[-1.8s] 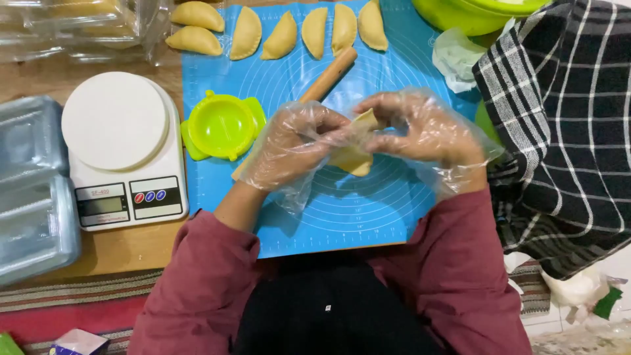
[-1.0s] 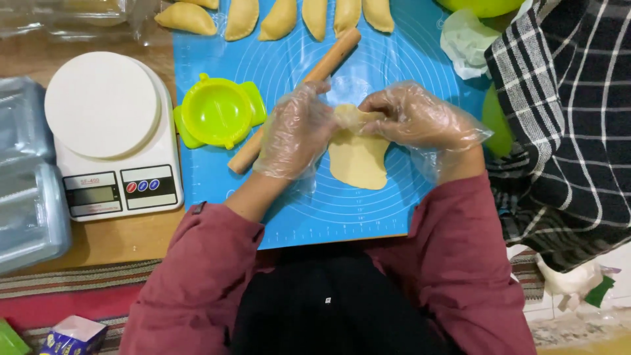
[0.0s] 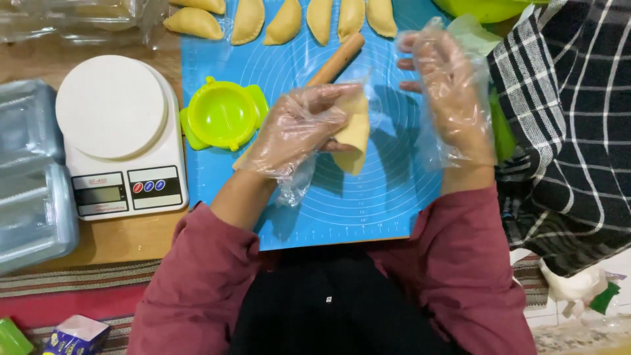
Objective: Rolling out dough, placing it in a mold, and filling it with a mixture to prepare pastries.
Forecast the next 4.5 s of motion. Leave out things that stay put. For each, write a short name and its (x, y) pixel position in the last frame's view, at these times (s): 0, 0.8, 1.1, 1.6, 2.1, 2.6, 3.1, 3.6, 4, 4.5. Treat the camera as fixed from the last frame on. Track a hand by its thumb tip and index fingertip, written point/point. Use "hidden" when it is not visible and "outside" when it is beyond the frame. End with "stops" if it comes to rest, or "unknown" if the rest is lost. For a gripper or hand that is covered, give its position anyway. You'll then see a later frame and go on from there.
flat sheet of dough: (352, 133) (356, 109) (355, 110) (357, 115) stops
wooden rolling pin: (315, 85) (315, 85) (315, 85) (315, 85) (301, 97) (294, 90) (290, 88) (331, 96) (325, 88) (310, 87)
left hand: (349, 115)/(358, 89) (333, 119)/(334, 98) (327, 130)/(335, 107) (305, 138)/(301, 134) (304, 112)/(298, 85) (295, 102)/(289, 61) (302, 102)/(297, 69) (324, 122)/(317, 114) (320, 100)/(316, 97) (288, 70)/(279, 62)
right hand: (416, 39)/(402, 42) (381, 134)/(377, 127) (384, 129)/(379, 127) (392, 151)/(387, 146) (399, 75)/(397, 73) (357, 96)/(341, 75) (361, 87)/(356, 64) (370, 89)/(364, 75) (356, 77)/(354, 63) (402, 92)/(404, 94)

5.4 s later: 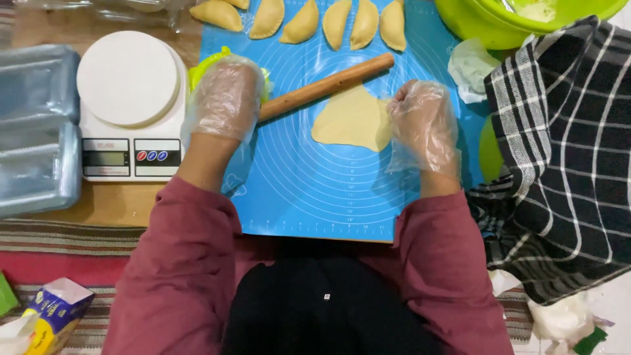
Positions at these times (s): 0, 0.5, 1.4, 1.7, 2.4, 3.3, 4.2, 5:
flat sheet of dough: (353, 119) (353, 119) (353, 119) (353, 119) (352, 122) (352, 115) (287, 169) (330, 126)
green plastic dumpling mold: (217, 71) (231, 93) (260, 176) (277, 172) (269, 178) stops
left hand: (232, 97)/(242, 102) (221, 72)/(215, 64) (271, 147)/(288, 128) (296, 140)/(297, 136) (361, 83)/(376, 78) (332, 107)/(323, 106) (278, 142)/(284, 129) (298, 108)/(313, 92)
right hand: (396, 101)/(399, 109) (397, 103)/(398, 111) (378, 99)/(367, 84) (384, 111)/(394, 110) (379, 98)/(384, 114) (375, 119)/(390, 98) (316, 161)/(322, 143) (364, 106)/(377, 81)

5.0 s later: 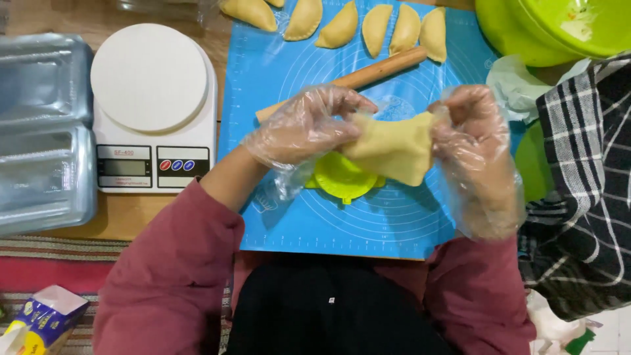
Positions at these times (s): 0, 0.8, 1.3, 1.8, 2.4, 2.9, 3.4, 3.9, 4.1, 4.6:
flat sheet of dough: (391, 148) (377, 140) (385, 143) (395, 150) (388, 141) (382, 135) stops
wooden rolling pin: (345, 83) (345, 83) (345, 83) (345, 83) (345, 83) (345, 83) (343, 78) (358, 85) (399, 67) (409, 79)
green plastic dumpling mold: (346, 175) (303, 168) (304, 161) stops
left hand: (361, 128)/(375, 110) (323, 130)/(323, 103) (383, 112)/(357, 122) (386, 136)/(382, 129) (374, 118)/(389, 99) (366, 92)/(381, 88) (328, 98)/(311, 77) (318, 69)/(334, 75) (359, 102)/(336, 99) (365, 110)/(347, 109)
right hand: (432, 130)/(454, 105) (413, 124)/(413, 107) (422, 125)/(432, 110) (439, 140)/(448, 119) (430, 134)/(440, 114) (441, 124)/(443, 116) (426, 108)/(439, 103) (410, 105)/(401, 73) (438, 99)/(437, 68) (445, 113)/(445, 80)

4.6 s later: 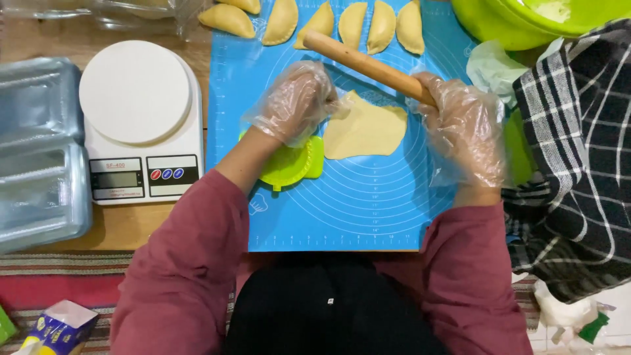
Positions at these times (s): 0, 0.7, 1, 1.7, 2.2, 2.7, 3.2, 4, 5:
wooden rolling pin: (385, 75) (396, 71) (395, 75) (389, 99) (370, 116) (369, 107) (367, 99) (377, 98) (369, 119)
green plastic dumpling mold: (285, 163) (285, 163) (285, 163) (285, 163) (285, 163) (285, 163) (285, 163) (261, 151) (238, 133)
left hand: (347, 108)/(329, 109) (336, 105)/(324, 103) (317, 86)/(320, 105) (324, 62)/(332, 43) (316, 103)/(320, 101) (312, 91)/(322, 90) (321, 69)/(320, 74) (310, 166)/(314, 67) (326, 111)/(316, 128)
right hand: (422, 105)/(419, 73) (433, 106)/(429, 72) (431, 105)/(427, 75) (421, 126)/(422, 99) (410, 137)/(414, 117) (411, 121)/(418, 109) (412, 106)/(416, 101) (416, 103)/(419, 105) (415, 122)/(411, 114)

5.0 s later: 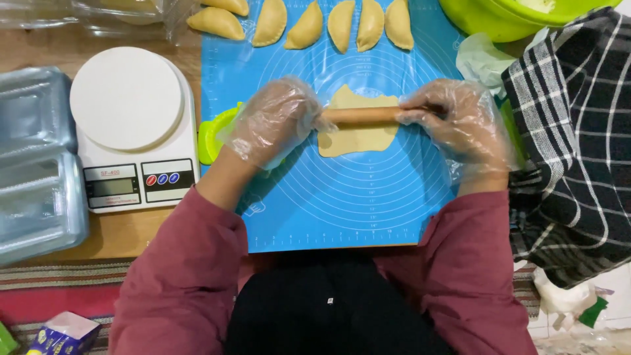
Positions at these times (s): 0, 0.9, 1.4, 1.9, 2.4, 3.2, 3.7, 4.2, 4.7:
wooden rolling pin: (361, 116) (358, 148) (358, 155) (361, 162) (360, 181) (380, 158) stops
left hand: (319, 111)/(309, 128) (312, 152)/(327, 144) (308, 159)/(318, 151) (313, 169)/(317, 162) (324, 180)/(320, 185) (339, 80)/(349, 67) (345, 84)/(355, 71) (374, 124)/(372, 96) (371, 101)/(364, 98)
right hand: (407, 118)/(403, 110) (405, 145)/(401, 137) (407, 151)/(396, 143) (418, 158)/(403, 154) (426, 182)/(401, 180) (391, 99)/(397, 103) (400, 94)/(397, 104) (390, 100)/(383, 102) (357, 154)/(348, 125)

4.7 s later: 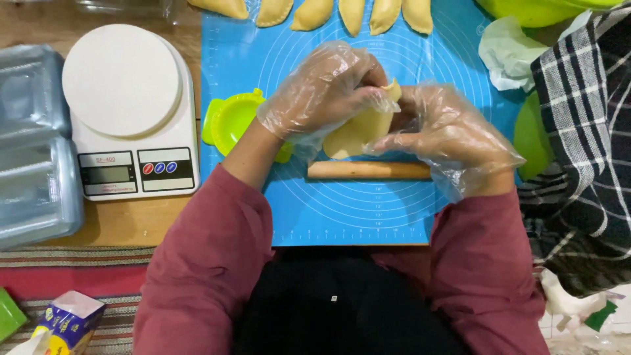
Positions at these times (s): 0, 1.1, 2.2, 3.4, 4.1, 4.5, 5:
flat sheet of dough: (363, 126) (385, 96) (374, 90) (376, 87) (379, 87) (379, 90) (372, 98)
wooden rolling pin: (386, 171) (386, 171) (388, 143) (414, 119) (422, 114) (437, 128) (453, 67)
left hand: (385, 91)/(378, 87) (366, 58)/(364, 63) (352, 94)/(335, 44) (354, 90)/(345, 46) (355, 74)/(347, 38) (340, 101)/(351, 67) (328, 103)/(320, 68)
right hand: (367, 149)/(359, 117) (409, 69)/(403, 72) (390, 168)/(400, 147) (380, 140)/(413, 127) (412, 121)/(410, 112) (417, 132)/(422, 132) (425, 80)/(425, 37)

